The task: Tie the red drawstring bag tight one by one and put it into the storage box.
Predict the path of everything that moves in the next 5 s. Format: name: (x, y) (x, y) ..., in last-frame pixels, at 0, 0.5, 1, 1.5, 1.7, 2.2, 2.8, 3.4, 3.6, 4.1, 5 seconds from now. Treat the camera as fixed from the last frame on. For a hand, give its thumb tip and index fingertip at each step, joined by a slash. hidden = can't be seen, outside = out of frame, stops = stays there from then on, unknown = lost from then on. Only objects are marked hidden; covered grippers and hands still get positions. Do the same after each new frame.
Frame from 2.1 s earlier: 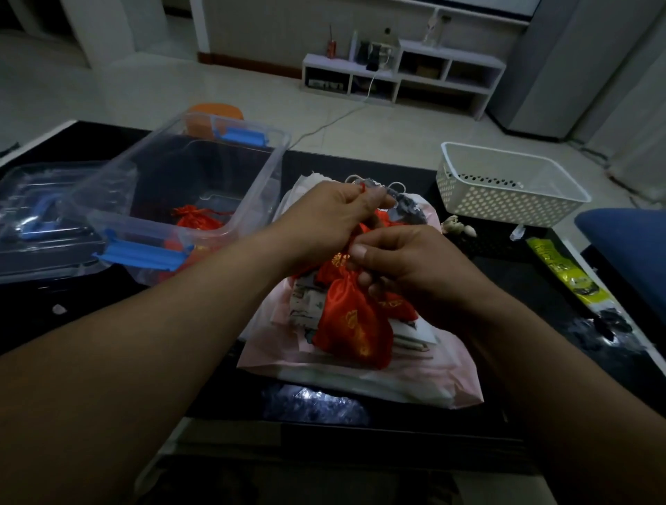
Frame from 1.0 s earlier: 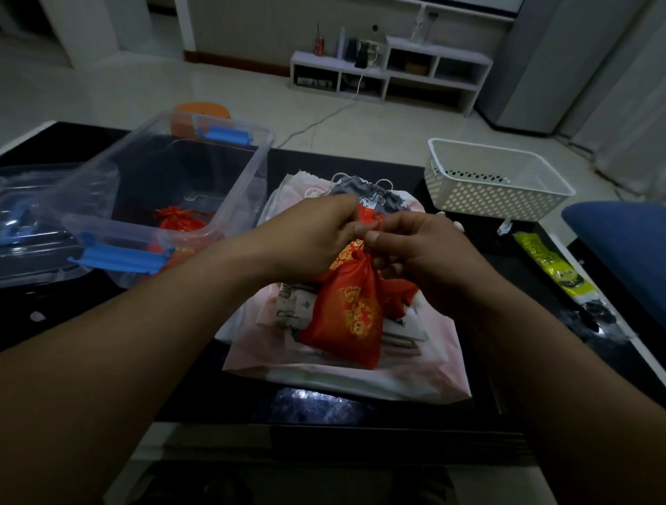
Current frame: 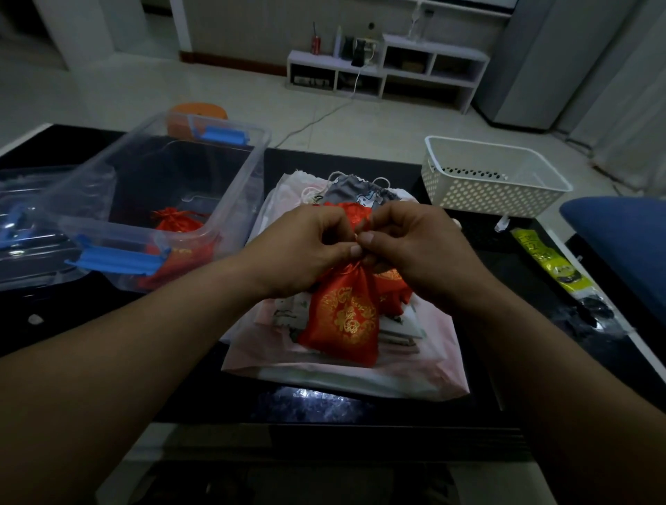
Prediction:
left hand: (358, 248)/(348, 250) (354, 250)/(354, 258) (355, 252)/(348, 258) (355, 254)/(355, 253) (348, 255)/(352, 255) (354, 255)/(350, 263) (349, 257)/(348, 262) (341, 257)/(347, 269) (340, 251)/(349, 273) (347, 254)/(351, 272) (350, 257)/(355, 273)
right hand: (365, 239)/(362, 235) (358, 244)/(352, 240) (358, 240)/(358, 241) (364, 240)/(363, 240) (360, 244)/(360, 243) (358, 248)/(358, 247) (360, 261)/(359, 268) (351, 248)/(359, 264) (352, 250)/(361, 263) (355, 251)/(362, 259) (357, 253)/(361, 261)

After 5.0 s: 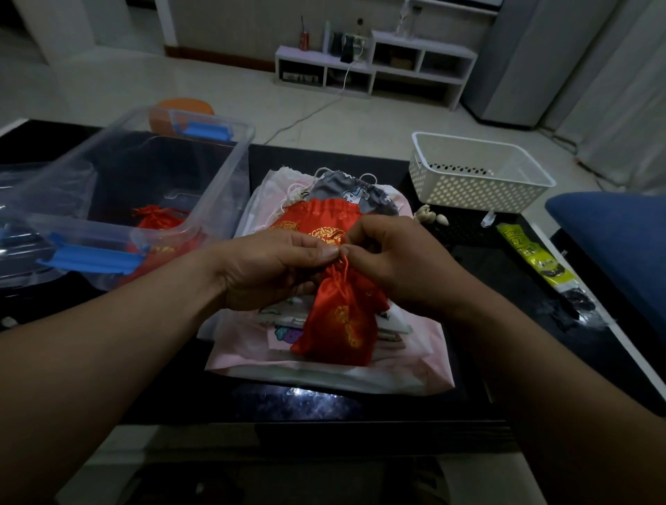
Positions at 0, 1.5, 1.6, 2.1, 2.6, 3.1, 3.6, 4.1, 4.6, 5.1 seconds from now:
red drawstring bag with gold emblem: (338, 319) (343, 321) (343, 321) (343, 325) (342, 323) (343, 317) (345, 315) (347, 306) (322, 246) (127, 122)
left hand: (335, 254)/(340, 269) (331, 253)/(342, 268) (334, 254)/(342, 270) (339, 273)/(334, 277) (334, 265)/(330, 274) (336, 258)/(328, 265) (329, 257)/(324, 266) (346, 271)/(338, 287) (299, 206)/(301, 211) (50, 96)/(48, 89)
right hand: (342, 250)/(346, 257) (341, 253)/(347, 259) (341, 253)/(345, 257) (344, 256)/(349, 265) (339, 255)/(347, 259) (339, 246)/(348, 257) (358, 241)/(363, 252) (359, 231)/(362, 242) (327, 230)/(327, 240) (150, 106)/(168, 126)

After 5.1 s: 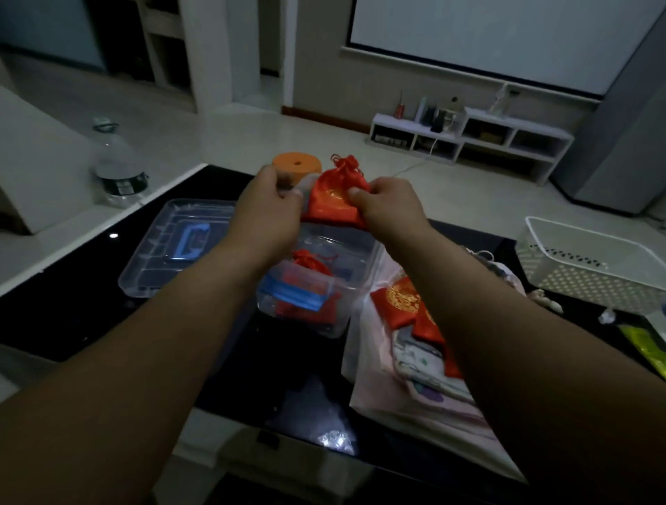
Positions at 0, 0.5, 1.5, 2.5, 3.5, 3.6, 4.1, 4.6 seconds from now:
red drawstring bag with gold emblem: (336, 198) (355, 265) stops
red drawstring bag with gold emblem: (428, 321) (428, 321) (481, 351) (476, 347) (485, 359) (485, 366) (480, 363) (448, 367)
left hand: (307, 181)/(303, 175) (372, 215)/(375, 217) (467, 306)/(470, 320) (434, 287)/(442, 296) (498, 279)/(499, 299) (515, 292)/(512, 312) (502, 276)/(515, 299) (472, 263)/(482, 286)
right hand: (349, 186)/(352, 200) (456, 248)/(465, 242) (487, 323)/(475, 318) (530, 301)/(506, 305) (534, 282)/(503, 298) (526, 280)/(497, 282) (514, 305)/(490, 287) (481, 323)/(478, 321)

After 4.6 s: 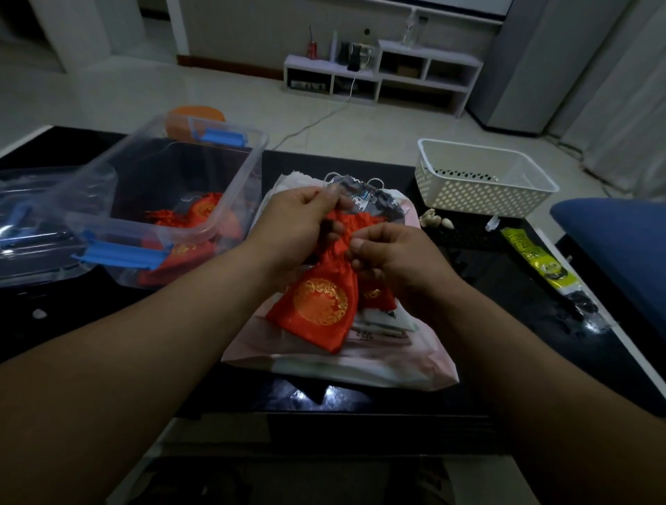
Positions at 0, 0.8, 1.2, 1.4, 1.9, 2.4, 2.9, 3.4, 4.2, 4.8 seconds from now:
red drawstring bag with gold emblem: (319, 299) (293, 318) (328, 317) (339, 316) (335, 309) (335, 316) (347, 322) (353, 324) (322, 320) (307, 318)
left hand: (331, 185)/(348, 209) (348, 180)/(362, 192) (354, 214)/(363, 204) (344, 254)/(360, 244) (338, 244)/(335, 257) (337, 248)/(337, 260) (345, 266)/(341, 265) (344, 252)/(336, 271) (338, 266)/(333, 265) (336, 262)/(333, 264)
right hand: (354, 248)/(349, 247) (325, 259)/(330, 271) (344, 252)/(343, 261) (350, 251)/(353, 259) (354, 248)/(355, 249) (351, 260)/(351, 257) (351, 261)/(350, 260) (349, 258)/(351, 263) (349, 264)/(349, 256) (350, 265)/(349, 274)

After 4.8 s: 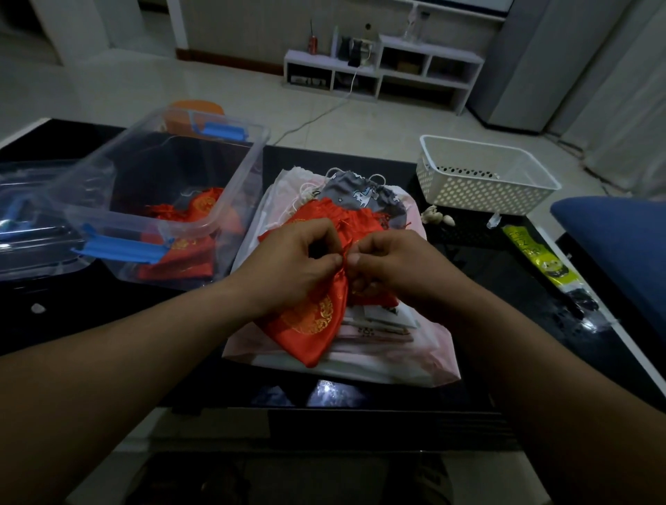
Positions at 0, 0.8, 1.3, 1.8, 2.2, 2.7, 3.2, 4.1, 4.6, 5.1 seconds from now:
red drawstring bag with gold emblem: (309, 314) (310, 317) (313, 302) (327, 228) (155, 133) (196, 196) stops
red drawstring bag with gold emblem: (356, 227) (356, 227) (356, 227) (356, 227) (356, 227) (356, 227) (364, 246) (363, 256) (355, 276) (356, 278)
left hand: (338, 258)/(335, 260) (342, 249)/(336, 257) (321, 230)/(316, 244) (299, 178)/(304, 199) (50, 80)/(45, 68) (166, 102)/(171, 94) (342, 250)/(330, 253) (364, 245)/(362, 249) (348, 234)/(357, 237) (349, 227)/(356, 231)
right hand: (352, 261)/(351, 270) (353, 255)/(359, 276) (339, 254)/(351, 282) (333, 199)/(323, 209) (193, 108)/(188, 127) (281, 143)/(280, 144) (381, 248)/(388, 251) (377, 254)/(364, 253) (365, 246)/(354, 248) (387, 214)/(361, 222)

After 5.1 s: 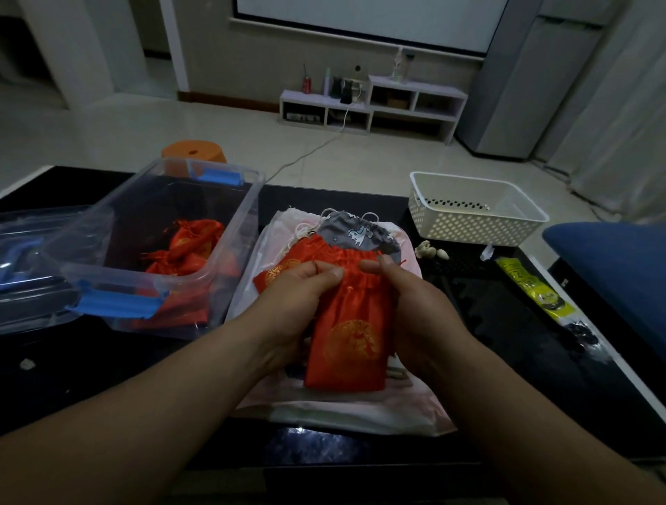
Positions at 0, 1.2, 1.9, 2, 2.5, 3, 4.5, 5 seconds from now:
red drawstring bag with gold emblem: (350, 333) (365, 322) (368, 321) (367, 320) (367, 323) (375, 337) (363, 337) (361, 351)
left hand: (342, 271)/(350, 275) (304, 253)/(314, 271) (298, 272)/(305, 271) (294, 274)/(308, 274) (294, 269)/(321, 279) (333, 286)/(340, 293) (371, 275)/(370, 264) (354, 248)/(365, 265)
right hand: (379, 258)/(354, 266) (415, 260)/(393, 262) (433, 266)/(413, 260) (437, 269)/(417, 262) (439, 270)/(422, 268) (443, 263)/(423, 263) (379, 245)/(359, 250) (363, 290)/(353, 278)

